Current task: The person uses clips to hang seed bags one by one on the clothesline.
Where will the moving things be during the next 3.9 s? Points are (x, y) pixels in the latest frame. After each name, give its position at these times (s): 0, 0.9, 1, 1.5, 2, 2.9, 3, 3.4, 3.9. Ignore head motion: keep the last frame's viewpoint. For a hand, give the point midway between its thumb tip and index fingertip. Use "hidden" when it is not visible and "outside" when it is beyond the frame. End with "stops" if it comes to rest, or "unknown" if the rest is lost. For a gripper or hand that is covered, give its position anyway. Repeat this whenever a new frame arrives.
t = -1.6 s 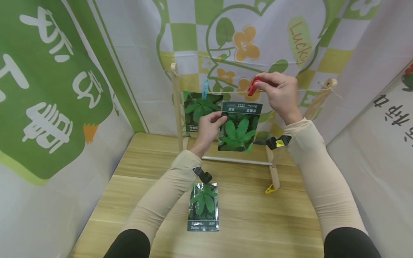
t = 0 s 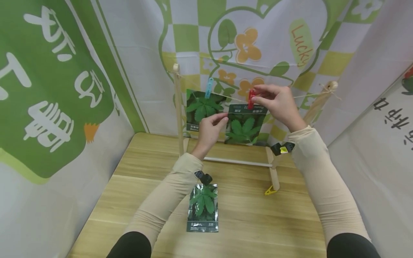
left hand: (222, 116) (216, 113) (216, 113) (211, 121) (207, 134) (195, 157) (194, 160) (192, 169) (193, 180)
right hand: (246, 94) (249, 104) (251, 105) (252, 119) (254, 136) (258, 162) (259, 165) (262, 174) (263, 183)

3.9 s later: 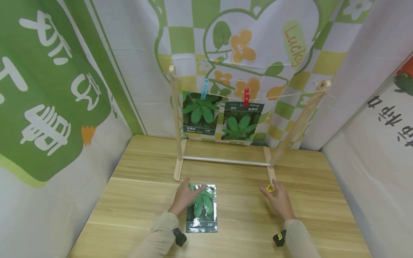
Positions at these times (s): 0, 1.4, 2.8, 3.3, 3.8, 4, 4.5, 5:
left hand: (192, 180) (196, 190) (188, 187) stops
right hand: (261, 182) (261, 189) (255, 190) (256, 190) (256, 192) (255, 192) (257, 192) (260, 191)

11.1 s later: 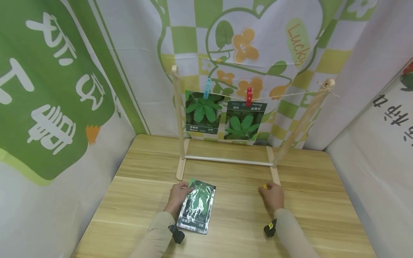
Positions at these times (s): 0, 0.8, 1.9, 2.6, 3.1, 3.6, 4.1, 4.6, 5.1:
green seed bag: (197, 206) (201, 194) (213, 168) (227, 155) (241, 148) (254, 146) (277, 136) (290, 127) (290, 126)
yellow clip: (265, 186) (270, 172) (279, 149) (284, 128) (287, 109) (291, 92) (296, 86) (295, 93) (293, 95)
left hand: (187, 185) (188, 175) (195, 154) (210, 140) (222, 134) (236, 132) (258, 123) (267, 115) (266, 115)
right hand: (256, 184) (261, 167) (269, 145) (274, 127) (279, 109) (285, 92) (290, 81) (288, 89) (287, 92)

